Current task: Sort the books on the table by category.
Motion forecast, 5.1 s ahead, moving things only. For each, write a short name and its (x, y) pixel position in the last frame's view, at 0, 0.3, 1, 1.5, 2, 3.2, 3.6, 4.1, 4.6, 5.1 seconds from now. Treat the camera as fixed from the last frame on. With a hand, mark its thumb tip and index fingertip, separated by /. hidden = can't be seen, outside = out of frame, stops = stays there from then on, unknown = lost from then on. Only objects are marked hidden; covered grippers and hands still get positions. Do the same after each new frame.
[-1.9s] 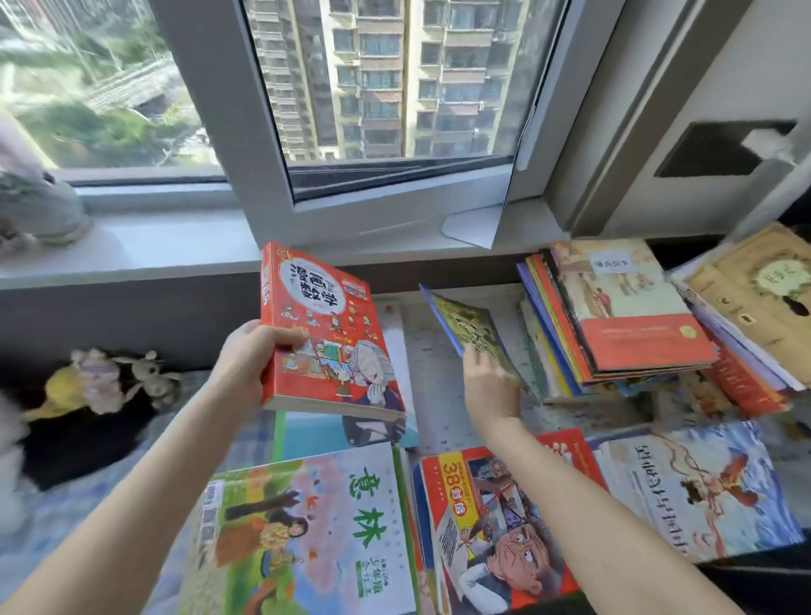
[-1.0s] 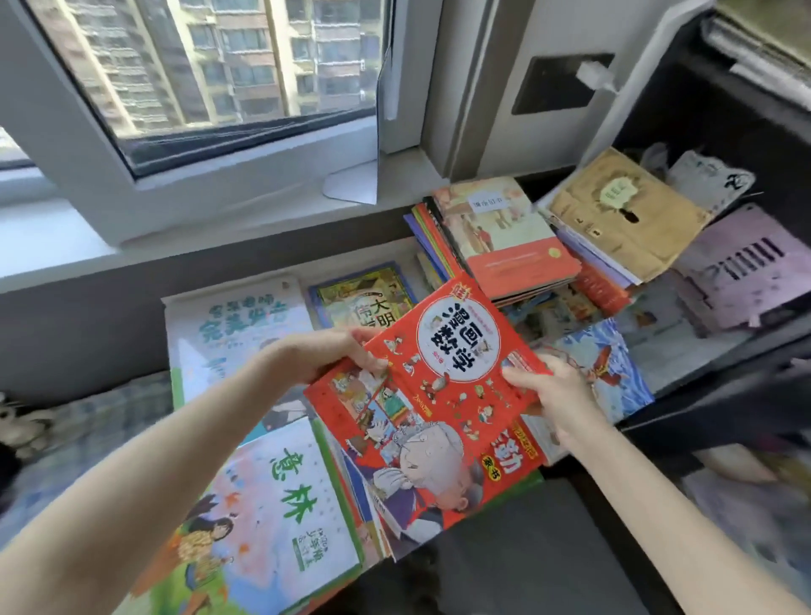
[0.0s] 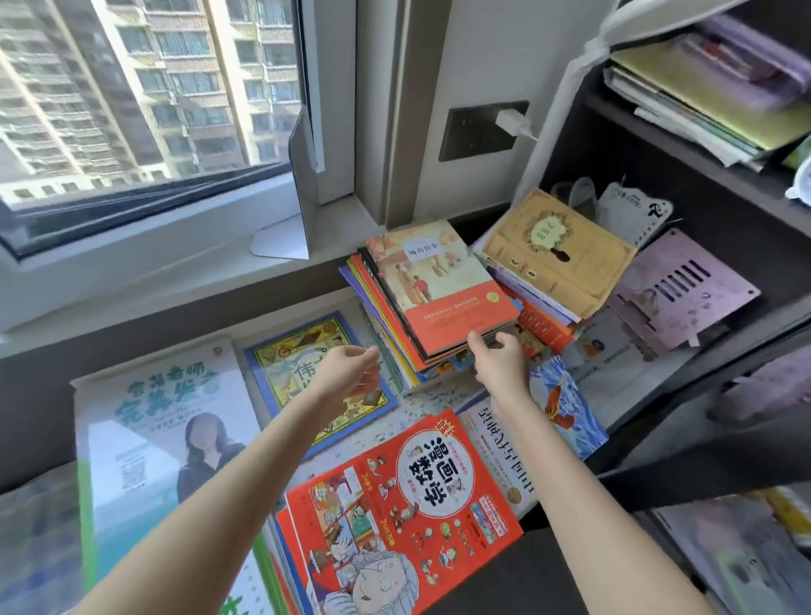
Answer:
cream and coral novel: (438, 284) (438, 284) (438, 284) (444, 286) (415, 297) (429, 515) (430, 505) (426, 494) (442, 538) (429, 503)
purple-bordered festivals book: hidden hidden hidden hidden hidden hidden hidden (451, 417) (401, 378) (317, 396)
left hand: (377, 347)/(379, 359) (394, 323)/(384, 328) (401, 322)/(396, 333) (433, 318)/(413, 338) (380, 313)/(370, 328) (371, 515)/(340, 434) (363, 474)/(326, 373) (351, 461)/(353, 398) (365, 511)/(350, 443) (351, 482)/(343, 414)
right hand: (470, 327)/(498, 331) (476, 302)/(511, 300) (594, 288)/(604, 316) (591, 296)/(575, 324) (450, 295)/(437, 311) (545, 431)/(481, 390) (496, 381)/(476, 391) (469, 340)/(461, 354) (422, 314)/(416, 311) (352, 289)/(348, 256)

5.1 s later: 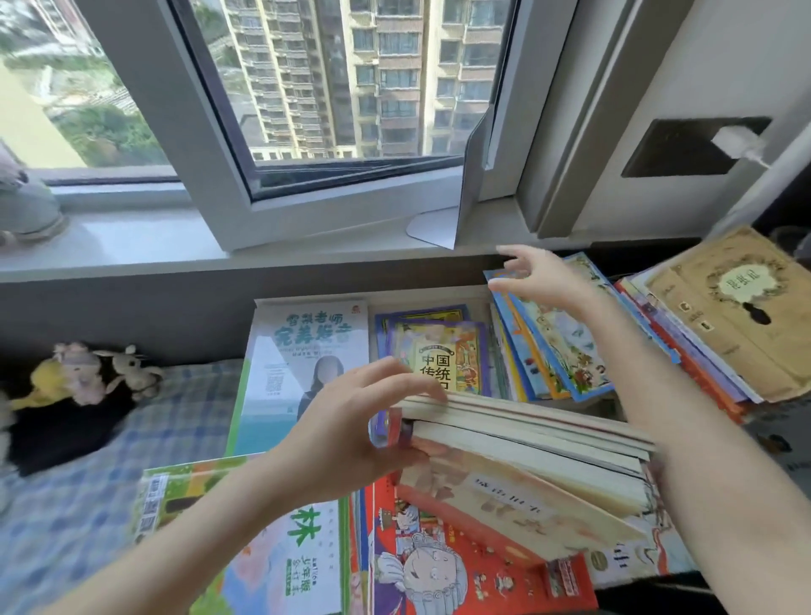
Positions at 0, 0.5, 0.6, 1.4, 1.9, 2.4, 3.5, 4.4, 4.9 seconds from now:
cream and coral novel: (507, 505) (483, 486) (477, 490) (444, 505) (441, 506) (442, 512) (463, 472) (437, 521) (460, 491)
green-bordered Chinese character books: hidden hidden hidden (493, 400) (487, 407) (479, 404) (376, 364) stops
red-bordered yellow etiquette book: hidden hidden hidden hidden hidden hidden (419, 416) (480, 411) (414, 346)
black detective book: hidden hidden hidden hidden hidden hidden (415, 426) (393, 479) (403, 451)
left hand: (437, 454)/(448, 390) (430, 371)/(440, 368) (422, 377)/(438, 378) (433, 355)/(470, 362) (445, 384)/(476, 374) (450, 344)/(452, 330) (427, 353)/(450, 359) (425, 324)/(438, 332) (365, 276)/(377, 284)
right hand: (486, 283)/(491, 251) (475, 443)/(458, 367) (479, 457)/(463, 381) (471, 467)/(458, 409) (473, 470)/(457, 421) (475, 498)/(467, 435) (502, 437)/(481, 369) (498, 505)/(466, 456) (502, 465)/(478, 405)

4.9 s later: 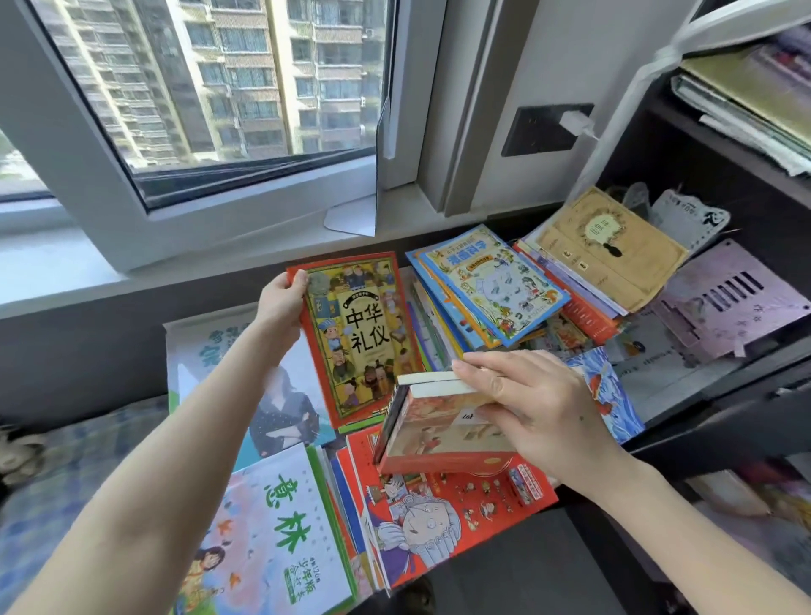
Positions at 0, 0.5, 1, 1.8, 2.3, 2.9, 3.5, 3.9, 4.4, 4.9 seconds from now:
cream and coral novel: (454, 429) (450, 425) (448, 464) (434, 406) (465, 416) (455, 440) outside outside (232, 577) (246, 572)
red-bordered yellow etiquette book: (360, 332) (379, 341) stops
black detective book: (395, 412) (396, 405) (454, 373) (439, 305) (458, 344) (344, 364) (330, 407) (321, 433) (310, 464) (323, 477)
left hand: (302, 271)/(315, 277) (391, 359)/(419, 356) (393, 325)/(415, 342) (428, 355)/(418, 343) (452, 421)/(432, 386) (400, 398)/(406, 424) outside outside outside/(172, 599) (157, 577)/(156, 531)
right hand: (479, 399)/(456, 351) (473, 391)/(457, 341) (501, 427)/(476, 409) (450, 349)/(449, 322) (487, 411)/(503, 371) (479, 375)/(487, 361) outside outside (289, 573)/(304, 525) (325, 552)/(333, 541)

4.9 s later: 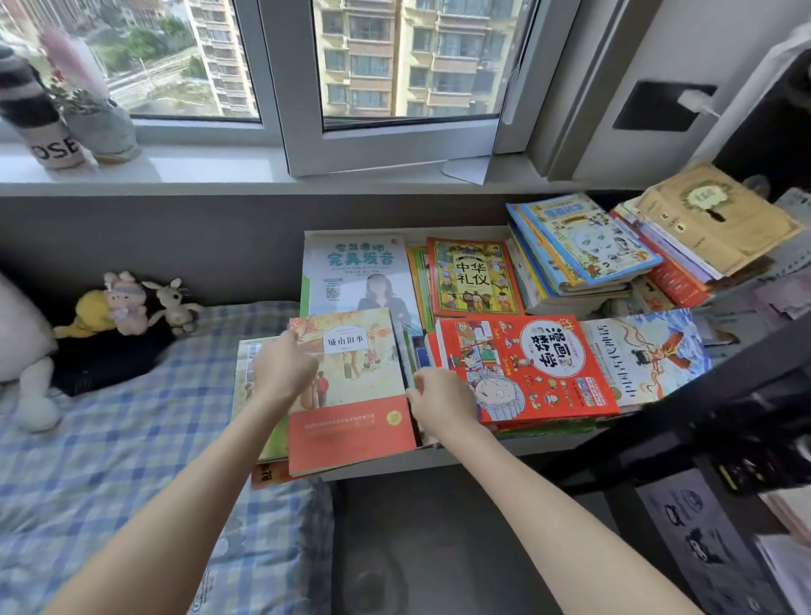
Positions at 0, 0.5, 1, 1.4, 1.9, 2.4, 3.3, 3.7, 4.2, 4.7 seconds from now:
cream and coral novel: (348, 391) (291, 417) stops
black detective book: (404, 368) (384, 394) (384, 394) (384, 394) (384, 394) (384, 394) (384, 394) (384, 394) hidden hidden
blue-bordered cream science comic: (589, 237) (589, 237) (589, 244) (587, 234) (502, 262) (505, 272) (656, 234) (609, 248) (576, 247) (564, 274)
orange-bordered science comic: hidden hidden (594, 188) (594, 188) (594, 188) (594, 188) (594, 188) (566, 186) (592, 126) (629, 115)
left hand: (298, 360)/(297, 339) (398, 276)/(401, 265) (497, 250)/(501, 246) (534, 219)/(535, 237) (476, 238)/(472, 225) (477, 245)/(476, 238) (536, 244)/(544, 242) (542, 227)/(536, 235) (572, 209)/(562, 207) (551, 256)/(542, 241)
right hand: (412, 384)/(417, 384) (575, 264)/(583, 265) (591, 268)/(600, 276) (598, 253)/(601, 254) (583, 258)/(586, 252) (561, 262)/(560, 251) (700, 202)/(693, 190) (653, 200)/(644, 196) (611, 230)/(612, 228) (622, 237)/(605, 239)

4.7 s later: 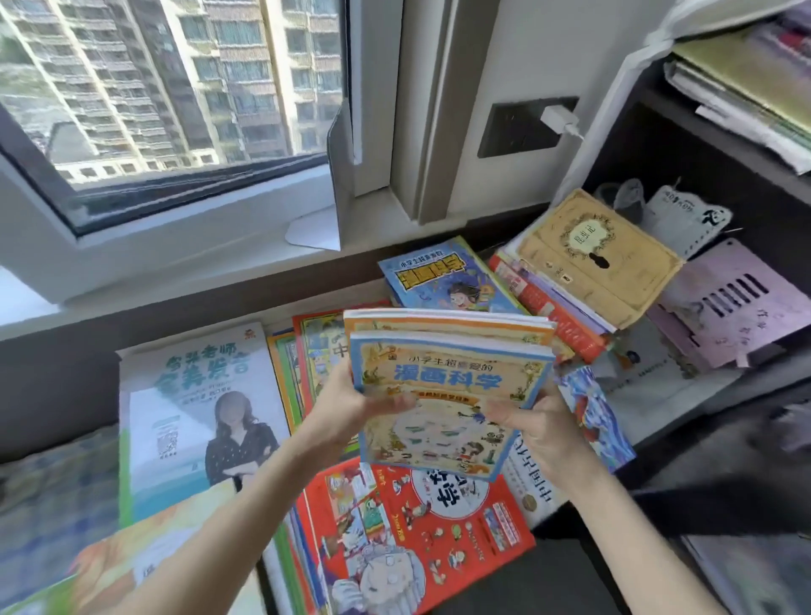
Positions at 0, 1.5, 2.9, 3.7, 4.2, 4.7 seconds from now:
blue-bordered cream science comic: (444, 406) (581, 319) (461, 557) (448, 559) hidden hidden
orange-bordered science comic: (450, 321) (717, 281) hidden hidden hidden hidden
blue science comic with cartoon girl: (450, 285) (366, 359) outside (360, 562) (374, 555) (406, 521)
left hand: (417, 409)/(409, 366) (356, 394)/(348, 392) outside (282, 539)/(285, 565) (336, 510)/(322, 534) (365, 576)/(329, 490)
right hand: (492, 418)/(480, 373) (598, 293)/(622, 292) (483, 503)/(484, 495) (453, 477)/(437, 512) (443, 470)/(423, 504) (444, 512)/(455, 426)

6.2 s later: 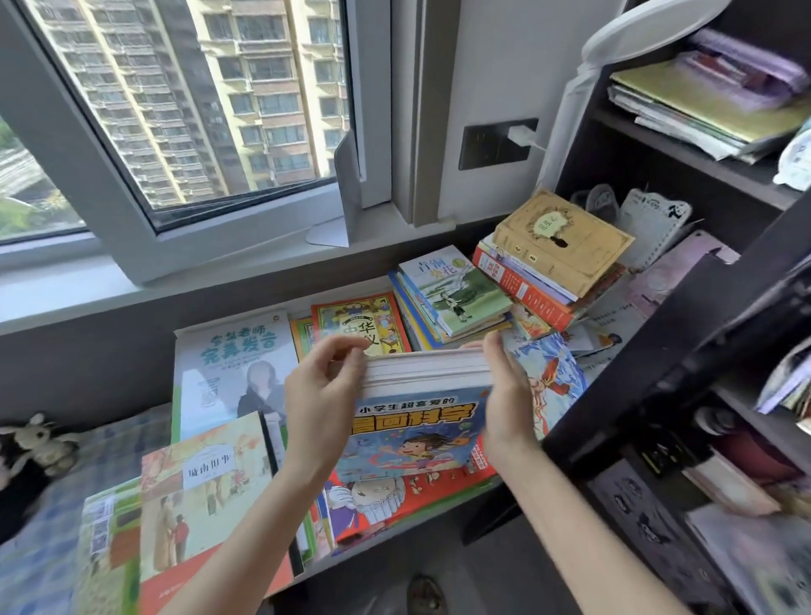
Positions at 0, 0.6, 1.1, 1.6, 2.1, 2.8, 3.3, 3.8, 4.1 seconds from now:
blue science comic with cartoon girl: (416, 429) (406, 420) (408, 427) (404, 392) (397, 446) stops
left hand: (364, 346)/(378, 345) (398, 437)/(356, 370) (392, 426)/(357, 374) (381, 354)/(374, 346) (432, 405)/(398, 393) (402, 365)/(392, 357) (359, 311)/(364, 312) (322, 360)/(322, 364) (338, 376)/(326, 370)
right hand: (487, 329)/(458, 342) (485, 337)/(460, 331) (435, 418)/(444, 355) (440, 357)/(452, 357) (442, 440)/(439, 458) (446, 345)/(440, 373) (431, 320)/(466, 286) (433, 323)/(458, 305) (437, 329)/(459, 308)

